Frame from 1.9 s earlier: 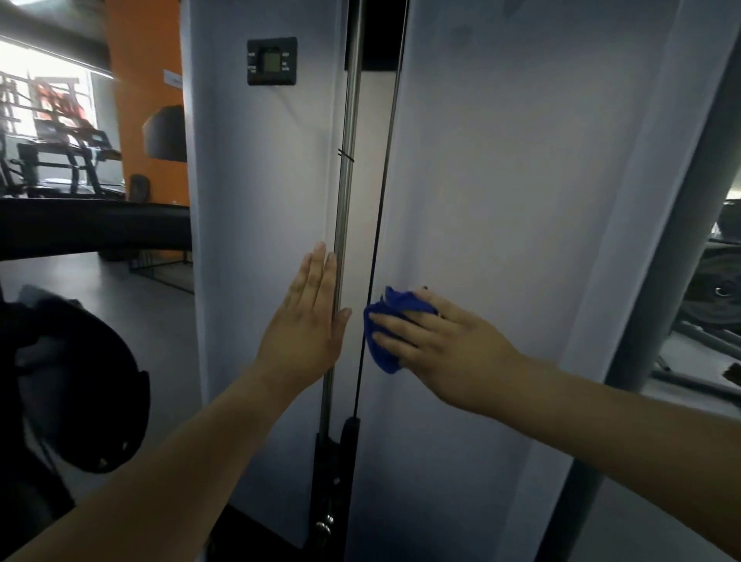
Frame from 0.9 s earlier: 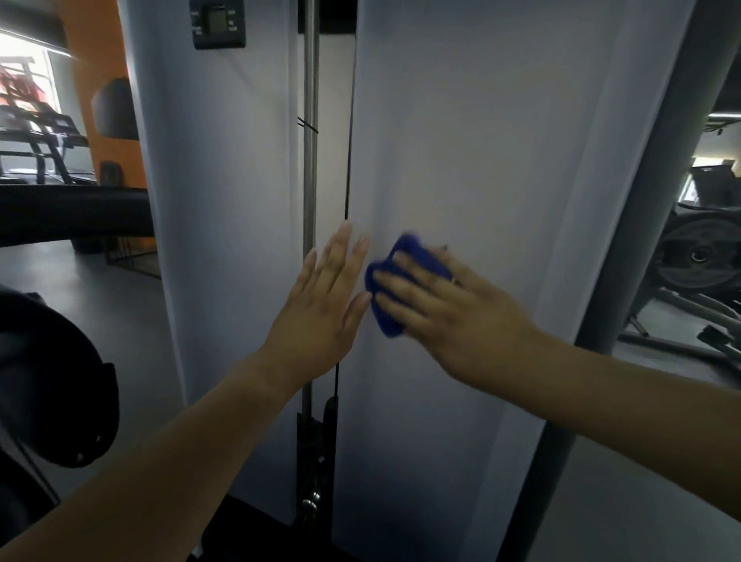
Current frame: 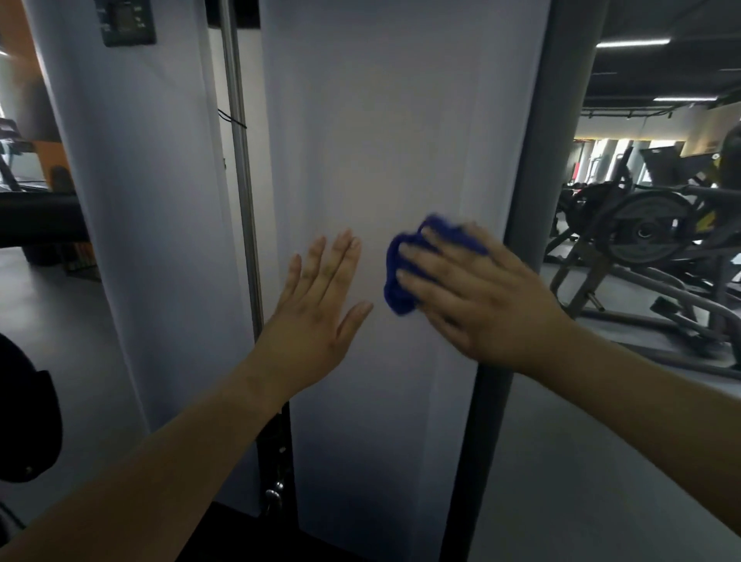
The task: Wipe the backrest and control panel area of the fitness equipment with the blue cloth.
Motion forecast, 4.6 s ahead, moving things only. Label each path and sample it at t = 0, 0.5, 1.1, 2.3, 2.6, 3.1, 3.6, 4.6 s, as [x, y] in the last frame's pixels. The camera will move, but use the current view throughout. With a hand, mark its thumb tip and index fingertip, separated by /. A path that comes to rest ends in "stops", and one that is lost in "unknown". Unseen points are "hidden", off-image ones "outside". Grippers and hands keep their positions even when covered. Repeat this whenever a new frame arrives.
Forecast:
blue cloth: [426, 260] [447, 323] [441, 337] [316, 348] [318, 323] [301, 335] [314, 318] [344, 353]
left hand: [363, 303]/[347, 245] [403, 316]/[386, 254] [347, 346]/[337, 294] [285, 344]/[274, 300] [269, 343]/[262, 300] [251, 334]/[237, 290] [244, 349]/[237, 303] [334, 365]/[344, 333]
right hand: [427, 295]/[411, 261] [432, 357]/[430, 316] [420, 366]/[427, 326] [327, 379]/[304, 347] [325, 355]/[304, 324] [315, 355]/[291, 333] [322, 353]/[300, 326] [373, 390]/[353, 361]

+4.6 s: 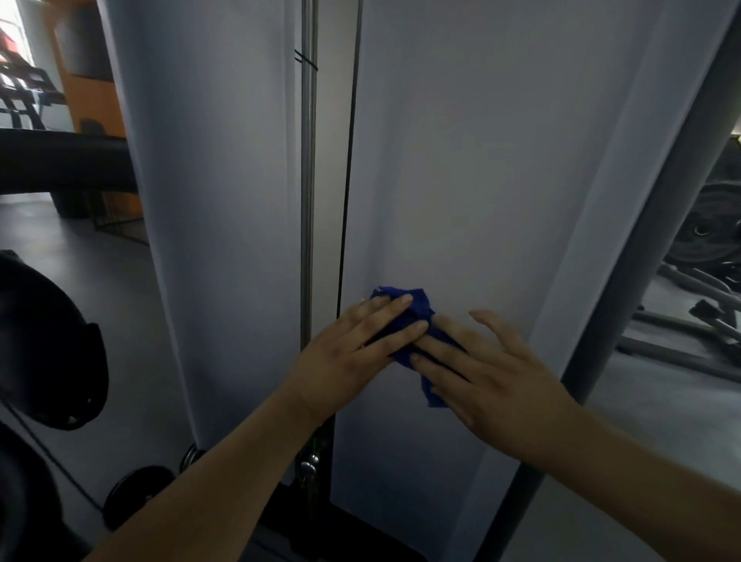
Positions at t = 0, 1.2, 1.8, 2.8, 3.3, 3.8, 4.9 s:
blue cloth: [411, 334] [397, 374] [395, 356] [387, 416] [383, 426] [392, 398] [393, 412]
left hand: [396, 346]/[413, 312] [416, 379]/[396, 330] [420, 358]/[395, 315] [415, 431]/[390, 385] [392, 381]/[388, 364] [387, 397]/[367, 343] [359, 406]/[362, 346]
right hand: [443, 377]/[422, 343] [467, 363]/[460, 338] [468, 363]/[460, 340] [468, 365]/[459, 343] [413, 419]/[410, 371] [413, 400]/[403, 389] [412, 413]/[404, 394]

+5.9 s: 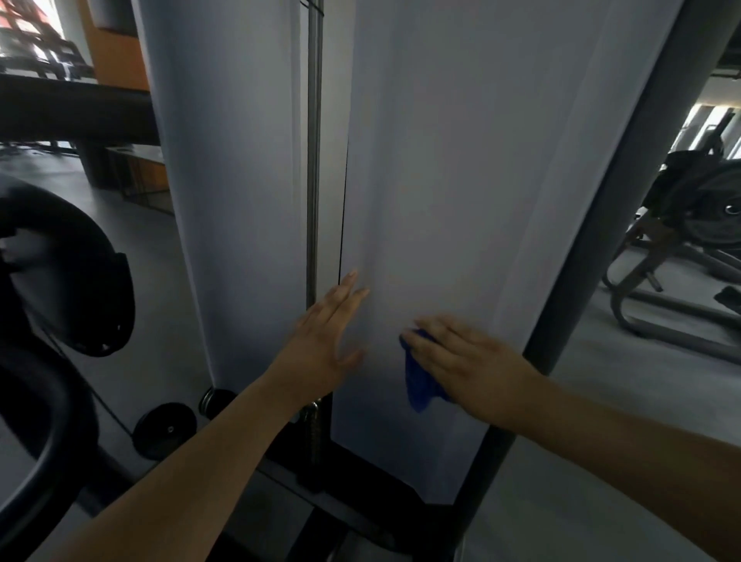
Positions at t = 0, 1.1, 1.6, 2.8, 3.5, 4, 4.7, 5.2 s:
blue cloth: [424, 371] [465, 379] [477, 383] [438, 372] [379, 370] [384, 380] [348, 406] [326, 422]
left hand: [367, 347]/[362, 285] [424, 372]/[435, 314] [434, 388]/[438, 328] [381, 407]/[387, 356] [350, 425]/[346, 373] [336, 422]/[331, 369] [302, 397]/[290, 350] [290, 409]/[278, 358]
right hand: [430, 371]/[418, 339] [470, 391]/[453, 376] [485, 390]/[458, 372] [461, 395]/[437, 372] [407, 385]/[383, 360] [377, 399]/[351, 378] [349, 414]/[329, 397] [343, 429]/[326, 411]

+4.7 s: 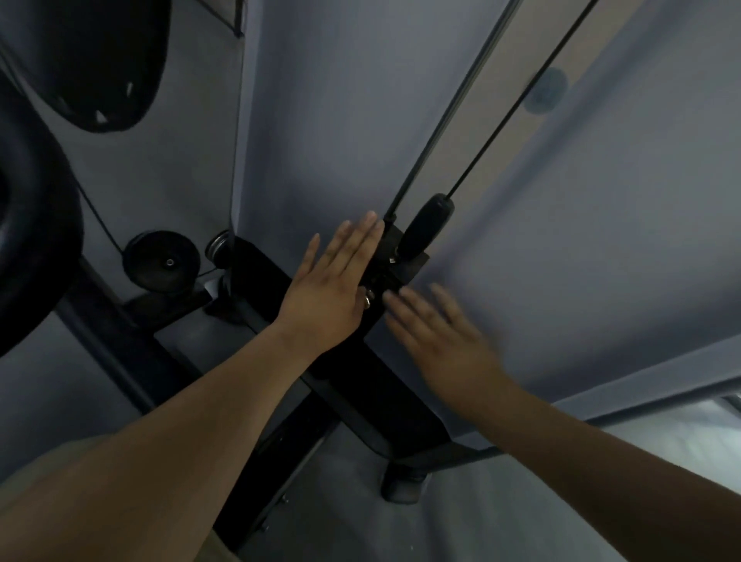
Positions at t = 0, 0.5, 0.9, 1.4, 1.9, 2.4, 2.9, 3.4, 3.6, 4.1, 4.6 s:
blue cloth: [422, 321] [379, 327] hidden hidden hidden hidden hidden hidden hidden hidden hidden
left hand: [361, 288]/[372, 223] [340, 296]/[350, 229] [344, 303]/[354, 235] [359, 281]/[349, 227] [379, 292]/[361, 216] [381, 294]/[366, 216] [387, 298]/[363, 218] [416, 314]/[362, 220] [416, 314]/[361, 221] [410, 316]/[363, 220] [427, 351]/[473, 297]
right hand: [420, 330]/[398, 301] [399, 341]/[382, 313] [406, 353]/[386, 323] [400, 376]/[384, 351] [404, 368]/[388, 341] [384, 387]/[368, 358] [441, 373]/[421, 343] [425, 426]/[406, 395] [444, 415]/[430, 384] [456, 441]/[447, 425] [434, 454]/[421, 424]

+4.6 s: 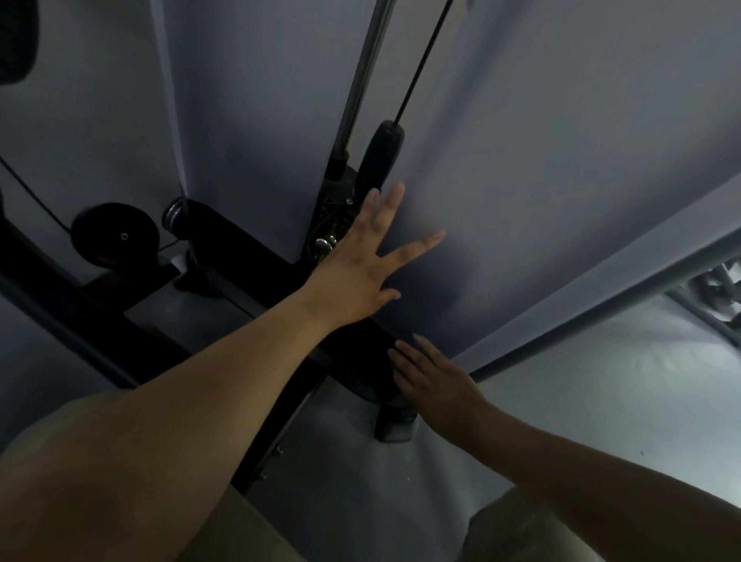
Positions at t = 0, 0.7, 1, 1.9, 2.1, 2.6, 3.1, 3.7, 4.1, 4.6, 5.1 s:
blue cloth: hidden hidden hidden hidden hidden hidden hidden hidden hidden [261, 392] [287, 369]
left hand: [394, 289]/[430, 225] [391, 288]/[426, 224] [377, 253]/[384, 179] [341, 252]/[300, 160] [343, 250]/[301, 160] [339, 249]/[300, 160] [343, 250]/[301, 162] stops
right hand: [415, 389]/[400, 364] [368, 363]/[364, 353] [358, 343]/[349, 329] [338, 365]/[330, 350] [337, 349]/[327, 332] [336, 368]/[329, 354] [321, 367]/[311, 340] [308, 368]/[297, 337] [296, 377]/[284, 347] [288, 405]/[259, 379] [304, 395]/[284, 362]

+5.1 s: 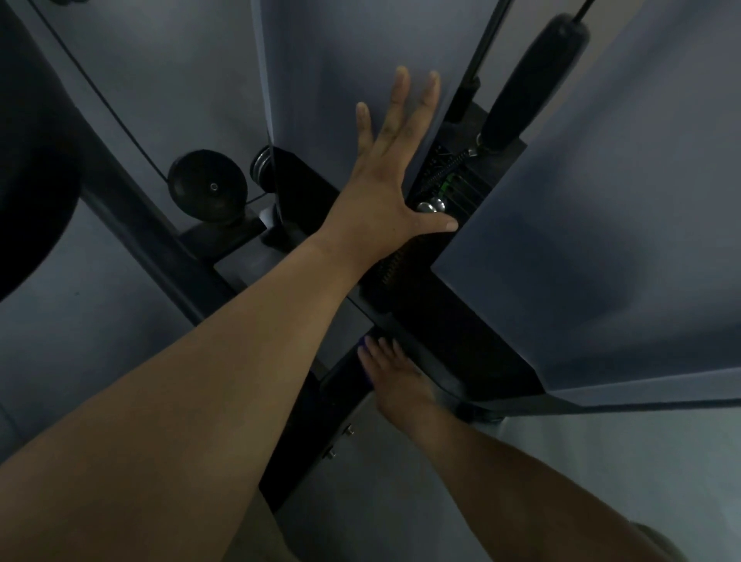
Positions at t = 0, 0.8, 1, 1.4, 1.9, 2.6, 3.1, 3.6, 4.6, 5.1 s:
blue cloth: [365, 345] [412, 359] [384, 333] [464, 393] [475, 389] [589, 383] [565, 395] [536, 412] [538, 405] outside
left hand: [454, 225]/[412, 91] [453, 229]/[411, 87] [454, 231]/[412, 90] [451, 232]/[415, 85] [476, 234]/[414, 87] [568, 325]/[626, 257] [618, 345]/[702, 284] [606, 348]/[704, 283] [588, 345]/[728, 292] outside
right hand: [380, 377]/[362, 338] [430, 390]/[418, 352] [400, 360]/[390, 324] [473, 429]/[460, 393] [494, 419]/[480, 387] [651, 409]/[602, 370] [615, 421]/[576, 393] [585, 436]/[542, 408] [566, 416]/[538, 386] [727, 403]/outside

